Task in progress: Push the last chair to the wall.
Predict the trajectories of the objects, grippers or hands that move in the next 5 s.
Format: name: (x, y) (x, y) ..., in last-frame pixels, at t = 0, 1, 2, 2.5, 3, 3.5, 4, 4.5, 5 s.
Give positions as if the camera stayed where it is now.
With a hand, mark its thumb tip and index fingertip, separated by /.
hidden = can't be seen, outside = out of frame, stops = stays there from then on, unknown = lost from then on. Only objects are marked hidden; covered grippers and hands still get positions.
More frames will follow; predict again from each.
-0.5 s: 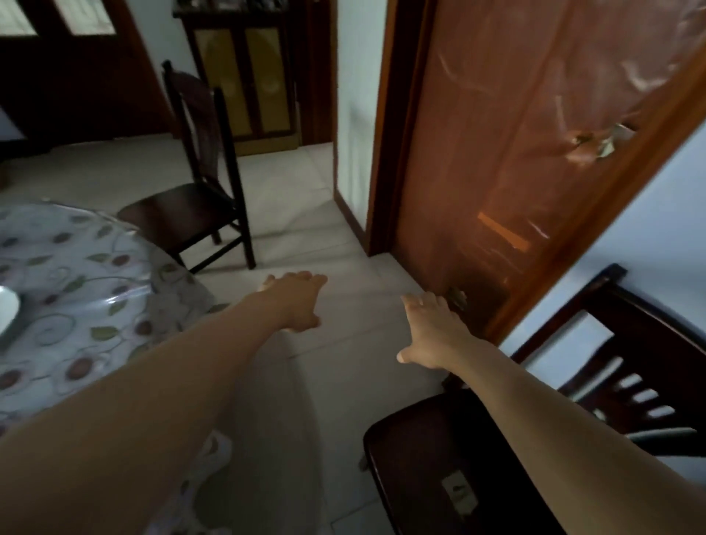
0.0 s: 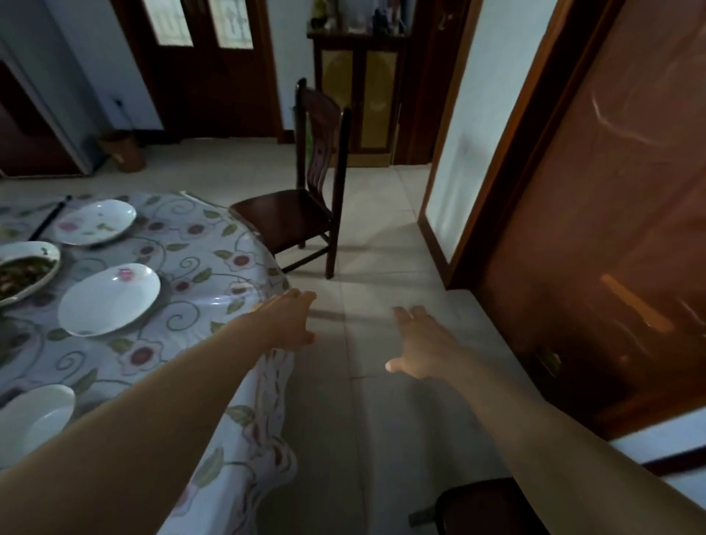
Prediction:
dark wooden chair: (307, 201) (307, 201) (307, 201) (317, 200) (321, 195) (365, 176) (414, 178) (433, 190) (436, 193)
left hand: (318, 333)/(313, 286) (324, 165)/(321, 139) (316, 111)/(318, 90) (319, 104)/(322, 100) (322, 94)/(325, 95) (364, 78)/(367, 77) (432, 82)/(437, 85) (470, 96)/(473, 100) (475, 100)/(483, 99)
right hand: (383, 365)/(392, 307) (347, 169)/(349, 140) (329, 108)/(330, 92) (327, 112)/(332, 108) (326, 104)/(332, 98) (367, 90)/(373, 84) (438, 95)/(443, 90) (471, 108)/(479, 104) (481, 109)/(487, 108)

